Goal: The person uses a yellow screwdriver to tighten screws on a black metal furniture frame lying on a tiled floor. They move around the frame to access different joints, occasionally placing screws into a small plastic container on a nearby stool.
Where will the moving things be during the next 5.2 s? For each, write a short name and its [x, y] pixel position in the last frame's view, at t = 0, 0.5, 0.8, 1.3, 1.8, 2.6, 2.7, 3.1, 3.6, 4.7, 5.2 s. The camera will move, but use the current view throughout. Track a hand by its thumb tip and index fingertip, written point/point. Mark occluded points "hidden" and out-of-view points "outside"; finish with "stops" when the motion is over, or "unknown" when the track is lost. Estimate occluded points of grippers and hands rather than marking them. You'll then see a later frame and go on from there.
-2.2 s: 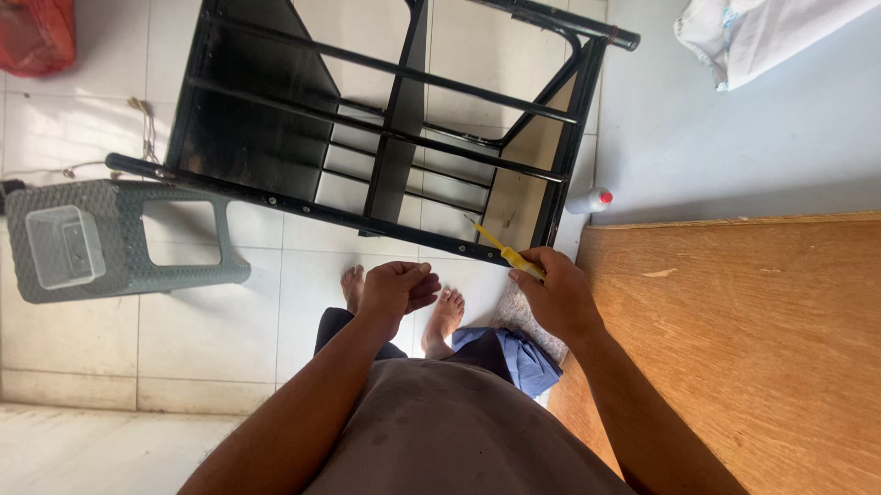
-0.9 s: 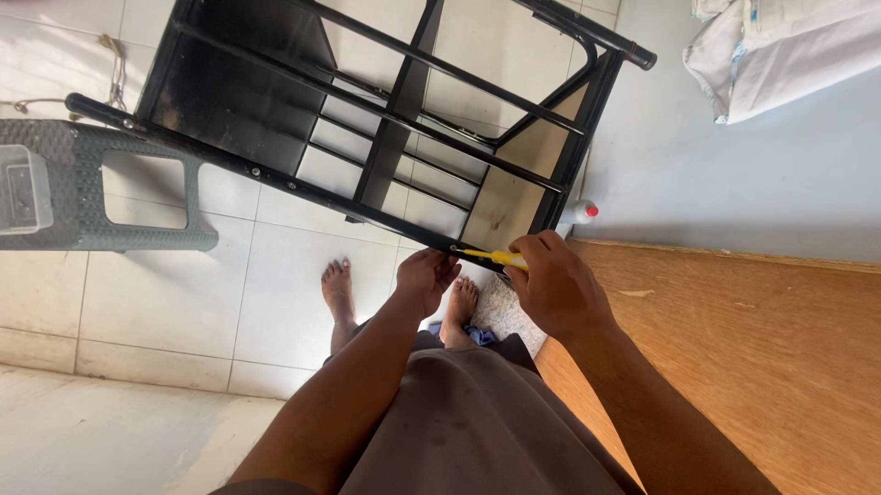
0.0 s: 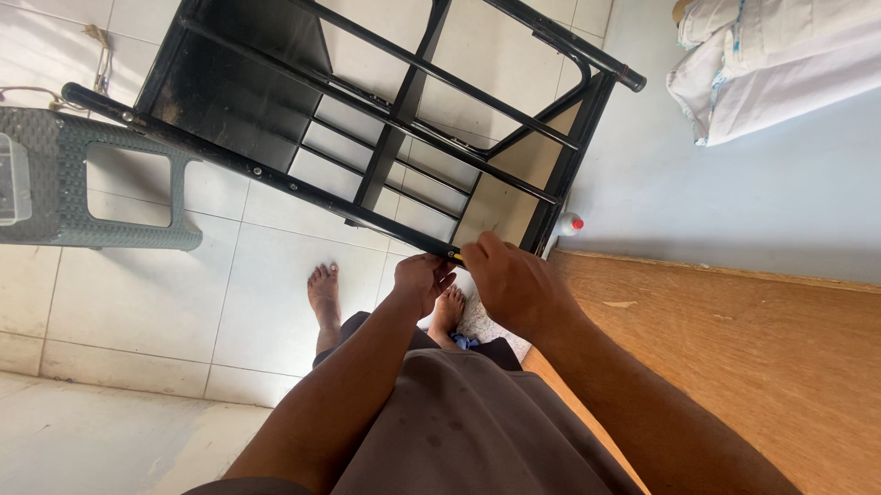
left hand: [438, 255]/[445, 254] [438, 252]/[445, 253] [434, 256]/[444, 258] [438, 255]/[443, 252] [442, 256]/[454, 263] [441, 255]/[449, 258] [439, 256]/[448, 257] [440, 256]/[445, 252] [441, 257]/[446, 254] [449, 241]/[446, 265] [448, 240]/[446, 258]
right hand: [475, 264]/[475, 259] [452, 264]/[481, 258] [474, 260]/[479, 250] [460, 253]/[485, 256] [475, 276]/[475, 268] [468, 269]/[492, 258] [467, 265]/[493, 260] [469, 254]/[494, 261] [463, 261]/[503, 280] [462, 263]/[492, 256] [469, 260]/[504, 275]

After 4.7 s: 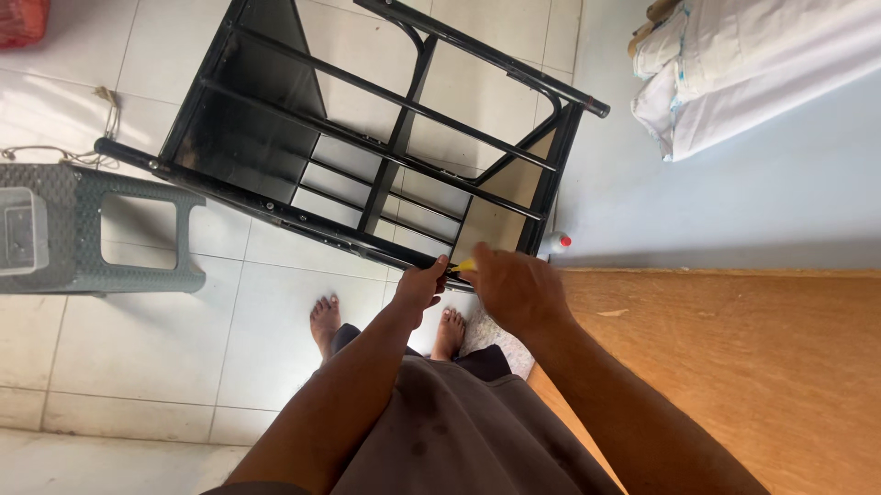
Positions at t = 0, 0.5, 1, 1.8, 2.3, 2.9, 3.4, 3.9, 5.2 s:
right hand: [458, 268]/[484, 261] [464, 267]/[497, 278] [466, 261]/[483, 256] [453, 264]/[459, 251] [453, 273]/[488, 277] [446, 273]/[480, 261] [462, 274]/[479, 258] [465, 271]/[496, 281] [487, 279]/[502, 284]

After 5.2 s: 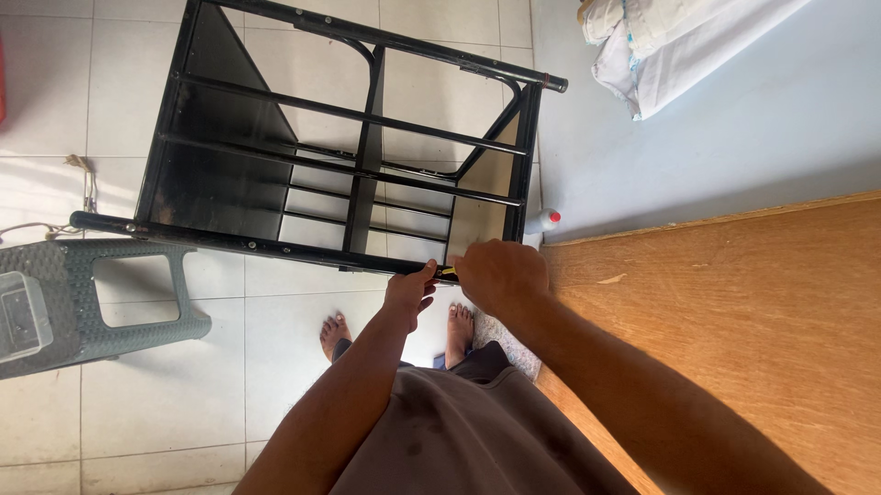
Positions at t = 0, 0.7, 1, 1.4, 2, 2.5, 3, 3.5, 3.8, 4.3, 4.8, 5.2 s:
right hand: [474, 280]/[490, 282] [441, 279]/[475, 275] [442, 267]/[450, 257] [435, 283]/[434, 257] [450, 273]/[482, 281] [427, 290]/[458, 258] [445, 257]/[459, 249] [441, 273]/[468, 261] [432, 263]/[444, 252] [438, 280]/[464, 267] [445, 266]/[483, 278] [448, 275]/[480, 279]

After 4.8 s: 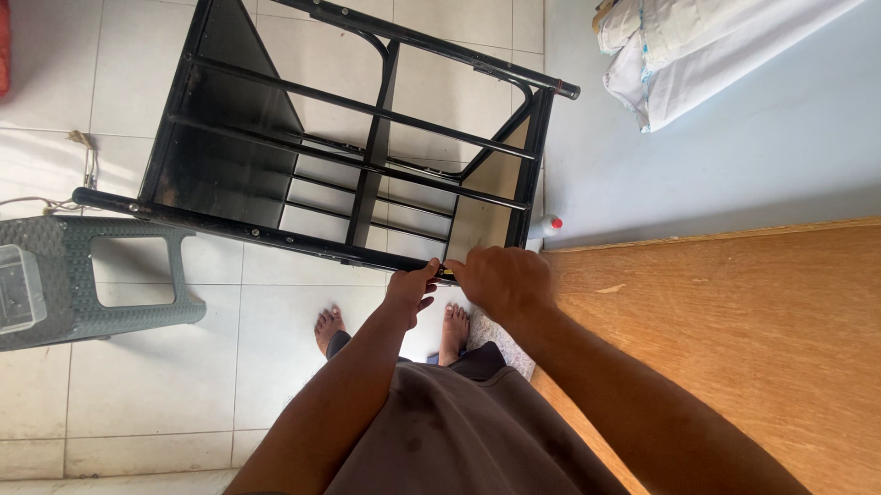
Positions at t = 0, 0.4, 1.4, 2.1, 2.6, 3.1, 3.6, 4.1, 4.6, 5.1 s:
right hand: [452, 265]/[488, 279] [453, 274]/[485, 280] [446, 258]/[458, 250] [459, 272]/[490, 278] [450, 267]/[475, 253] [462, 266]/[469, 256] [444, 289]/[467, 279] [457, 259]/[483, 270] [456, 274]/[478, 292] [448, 255]/[469, 278]

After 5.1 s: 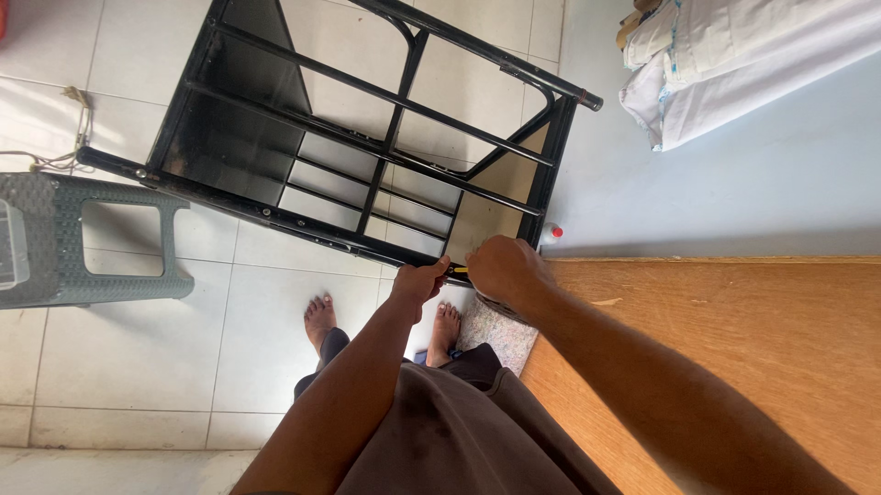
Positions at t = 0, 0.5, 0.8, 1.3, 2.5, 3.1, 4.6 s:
left hand: [447, 259]/[440, 276] [446, 261]/[449, 270] [450, 275]/[446, 247] [439, 268]/[438, 268] stops
right hand: [464, 255]/[483, 280] [474, 275]/[476, 269] [476, 273]/[480, 267] [470, 269]/[477, 277] [475, 282]/[480, 286] [469, 281]/[476, 280] [471, 270]/[478, 275]

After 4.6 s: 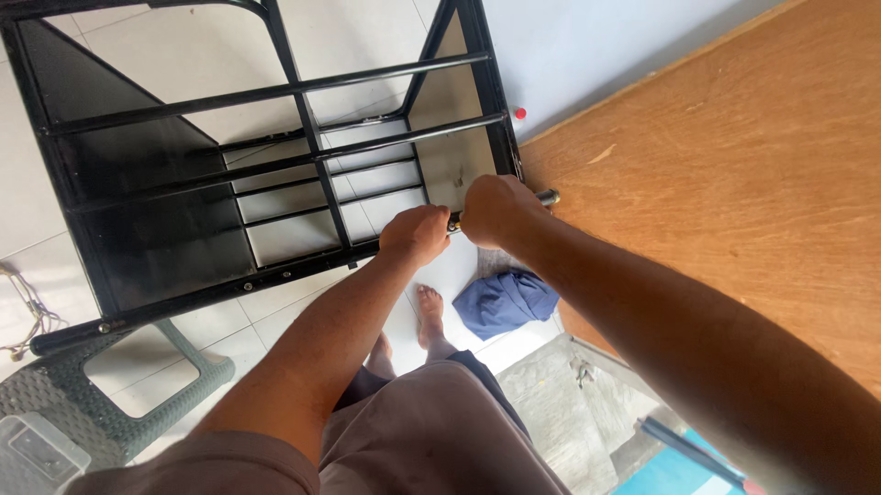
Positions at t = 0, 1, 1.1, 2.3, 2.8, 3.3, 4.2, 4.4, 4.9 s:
yellow screwdriver: [457, 226] [186, 402] [162, 427] [12, 420] [1, 415] [24, 407] [40, 405] [50, 405] [26, 427]
left hand: [442, 236]/[437, 230] outside outside [37, 461]/[43, 463] [48, 449]/[15, 456] [19, 437]/[15, 442] [13, 421]/[9, 411] [19, 418]/[15, 411] outside
right hand: [474, 222]/[482, 221] [202, 429]/[213, 409] [162, 453]/[186, 435] [4, 441]/[28, 431] outside/[14, 420] [14, 423]/[36, 412] [30, 422]/[53, 412] [38, 422]/[59, 412] [14, 445]/[45, 433]

